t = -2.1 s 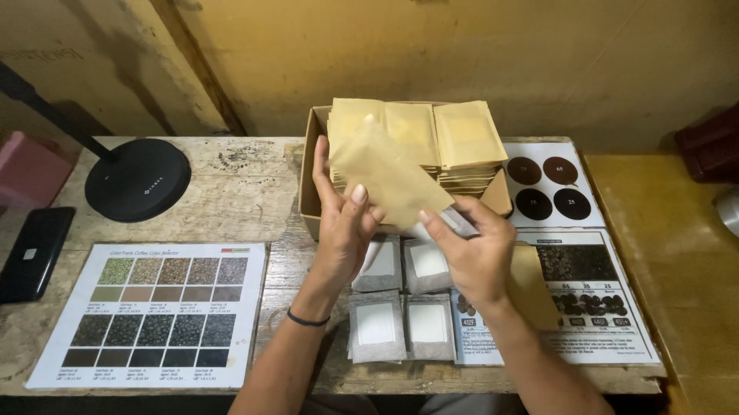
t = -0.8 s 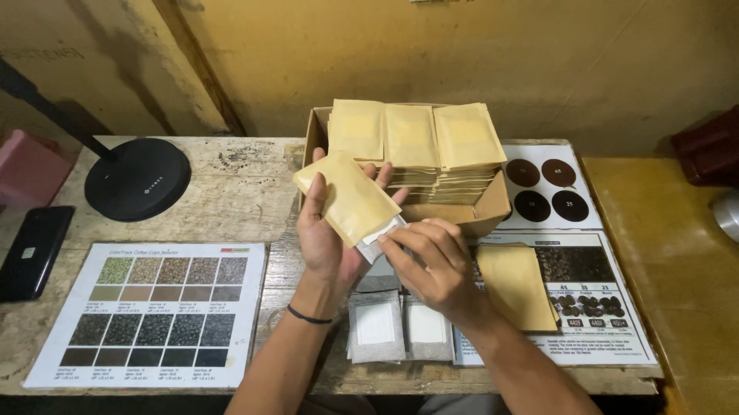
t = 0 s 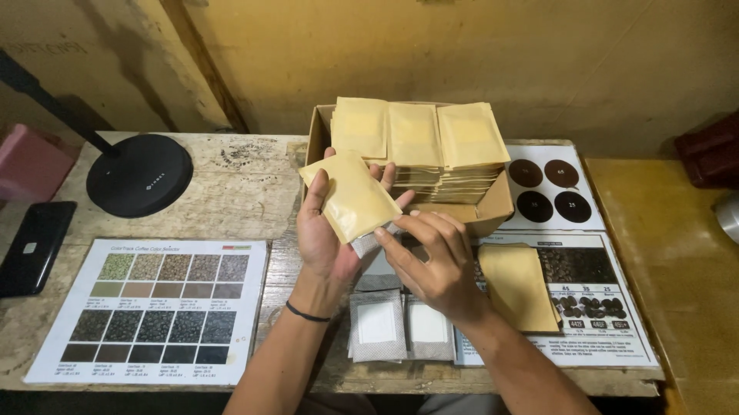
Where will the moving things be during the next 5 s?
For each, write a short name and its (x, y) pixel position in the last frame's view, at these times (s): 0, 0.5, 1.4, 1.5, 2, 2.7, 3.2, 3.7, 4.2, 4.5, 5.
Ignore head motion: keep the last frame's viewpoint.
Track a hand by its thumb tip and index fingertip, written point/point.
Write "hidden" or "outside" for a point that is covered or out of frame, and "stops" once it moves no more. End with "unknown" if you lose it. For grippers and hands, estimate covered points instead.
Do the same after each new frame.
kraft paper pouch: (350, 196) (351, 197) (353, 200) (354, 201) (357, 200) (402, 173) (403, 173) (404, 174) (415, 200) stops
left hand: (322, 173)/(334, 147) (319, 172)/(336, 148) (312, 172)/(340, 151) (313, 173)/(341, 151) (319, 172)/(345, 151) (414, 206)/(407, 181) (416, 211)/(398, 183) (415, 209)/(398, 183) (417, 200)/(416, 195) (421, 202)/(415, 198) (405, 213)/(384, 215)
right hand: (387, 238)/(379, 233) (388, 236)/(380, 231) (384, 237)/(380, 232) (386, 237)/(380, 232) (392, 230)/(386, 230) (427, 207)/(429, 215) (430, 205)/(436, 226) (427, 204)/(435, 227) (419, 211)/(428, 225) (425, 206)/(433, 216) (438, 197)/(442, 209)

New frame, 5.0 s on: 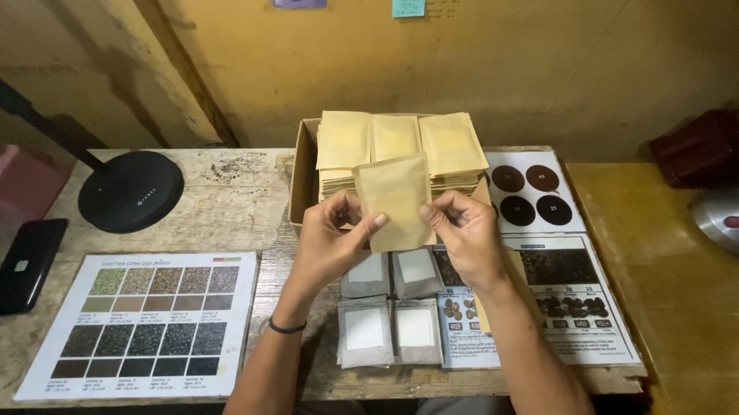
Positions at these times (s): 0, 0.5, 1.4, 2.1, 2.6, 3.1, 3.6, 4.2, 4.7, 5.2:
kraft paper pouch: (395, 203) (369, 177) (348, 140) stops
kraft paper pouch: (510, 288) (510, 288) (510, 288) (510, 288) (503, 289) (505, 290) (511, 283) (411, 205) (392, 193) (392, 197)
left hand: (386, 219)/(366, 221) (363, 202)/(352, 194) (335, 144)/(322, 139) (386, 206)/(392, 195) (483, 331)/(488, 307) (493, 337)/(486, 315) (512, 318)/(499, 286) (376, 191)/(376, 195) (343, 176)/(353, 176) (344, 181)/(350, 179)
right hand: (417, 203)/(421, 214) (432, 196)/(438, 191) (438, 196)/(441, 195) (499, 180)/(473, 197) (521, 325)/(511, 299) (527, 337)/(523, 315) (544, 328)/(542, 324) (461, 212)/(459, 193) (431, 190)/(435, 189) (437, 197)/(445, 190)

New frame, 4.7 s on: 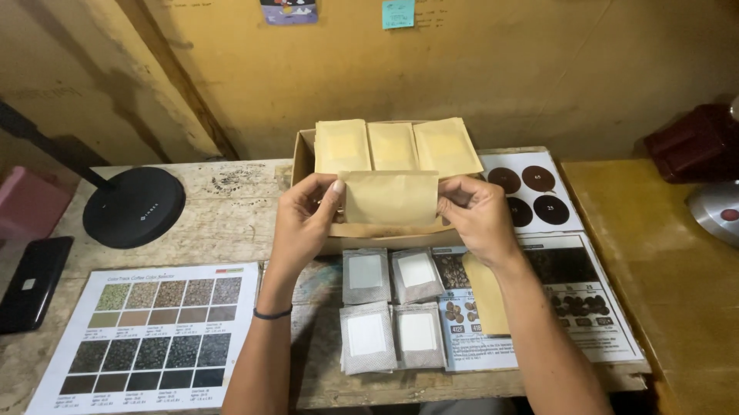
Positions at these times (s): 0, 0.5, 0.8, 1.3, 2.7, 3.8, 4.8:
kraft paper pouch: (389, 198) (391, 202) (390, 199) (400, 205) (338, 213) (340, 215) (332, 210)
left hand: (340, 184)/(349, 184) (341, 189)/(346, 187) (340, 192)/(345, 188) (354, 197)/(358, 196) (316, 188)/(319, 174) (311, 188)/(312, 166) (299, 184)/(306, 163)
right hand: (426, 194)/(430, 193) (432, 202)/(440, 194) (440, 204)/(431, 194) (442, 197)/(439, 193) (353, 277)/(350, 248) (409, 282)/(436, 268) (421, 278)/(429, 270)

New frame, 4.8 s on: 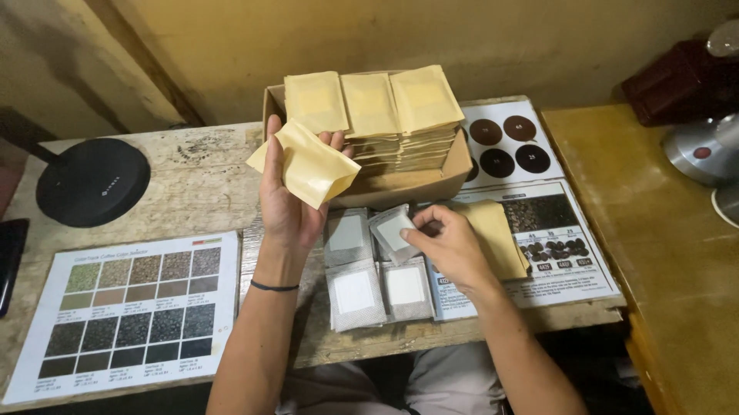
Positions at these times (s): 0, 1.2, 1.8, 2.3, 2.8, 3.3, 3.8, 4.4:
kraft paper pouch: (306, 164) (290, 160) (301, 158) (313, 162) stops
white drip coffee bag: (395, 233) (374, 179) (378, 190) (380, 200) stops
left hand: (269, 139)/(274, 118) (244, 138)/(253, 118) (253, 138)/(274, 108) (268, 138)/(303, 109) (279, 145)/(274, 115) (280, 146)/(276, 115) (273, 140)/(291, 108) (283, 143)/(278, 117)
right hand: (405, 233)/(413, 225) (374, 151)/(364, 159) (370, 164)/(364, 167) (369, 170)/(363, 180) (368, 173)/(364, 181) (368, 191)/(363, 189) (369, 194)/(370, 183) (364, 202)/(367, 176)

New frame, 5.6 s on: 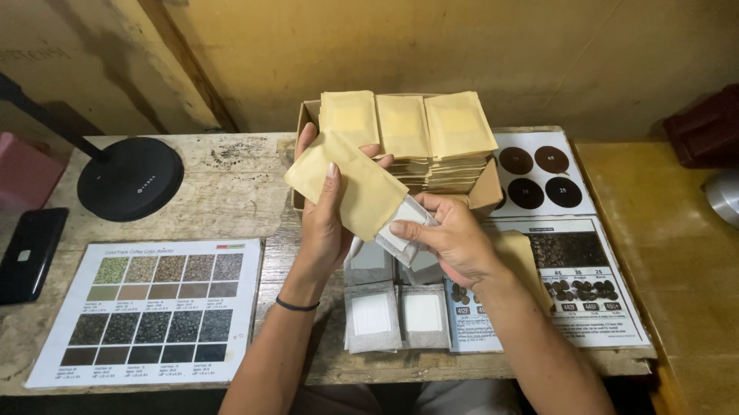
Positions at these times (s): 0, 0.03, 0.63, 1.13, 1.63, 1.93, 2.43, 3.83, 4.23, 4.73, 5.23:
kraft paper pouch: (348, 183) (348, 185) (364, 177) (339, 186) (340, 188) (342, 188) (341, 189) (345, 176) (341, 183) stops
white drip coffee bag: (404, 229) (404, 230) (420, 217) (389, 230) (377, 229) (374, 229) (373, 229) (400, 217) (388, 227) (364, 223) (361, 222)
left hand: (331, 166)/(307, 128) (331, 166)/(307, 128) (350, 173)/(301, 130) (331, 169)/(364, 147) (319, 170)/(329, 148) (323, 169)/(319, 151) (316, 168)/(318, 149) (342, 179)/(352, 145) (329, 172)/(374, 152) (304, 167)/(355, 152) (321, 165)/(360, 158)
right hand: (390, 225)/(393, 214) (389, 226)/(393, 215) (398, 215)/(405, 205) (391, 223)/(382, 209) (391, 230)/(373, 221) (394, 228)/(371, 222) (391, 232)/(369, 224) (394, 211)/(395, 213) (386, 217)/(392, 211) (384, 224)/(386, 213) (373, 232)/(359, 216)

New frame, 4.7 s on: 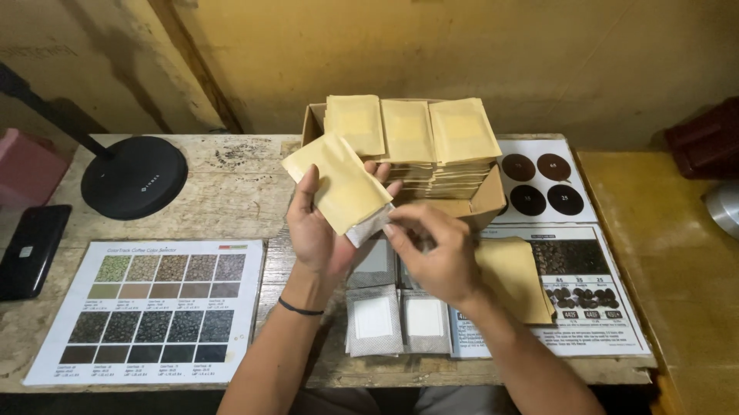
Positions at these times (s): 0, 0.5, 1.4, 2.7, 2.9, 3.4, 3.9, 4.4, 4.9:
kraft paper pouch: (338, 182) (342, 184) (345, 197) (357, 196) (365, 193) (394, 167) (394, 166) (397, 179) (390, 173)
left hand: (311, 169)/(362, 155) (327, 167)/(367, 161) (321, 169)/(322, 148) (348, 171)/(364, 144) (367, 178)/(381, 152) (404, 205)/(398, 190) (409, 207)/(394, 187) (409, 209)/(401, 195) (381, 191)/(377, 196)
right hand: (389, 227)/(391, 216) (378, 235)/(364, 219) (389, 235)/(370, 228) (392, 263)/(393, 244) (400, 219)/(406, 213) (420, 199)/(421, 212) (418, 196)/(422, 213) (416, 203)/(423, 214) (414, 203)/(424, 216)

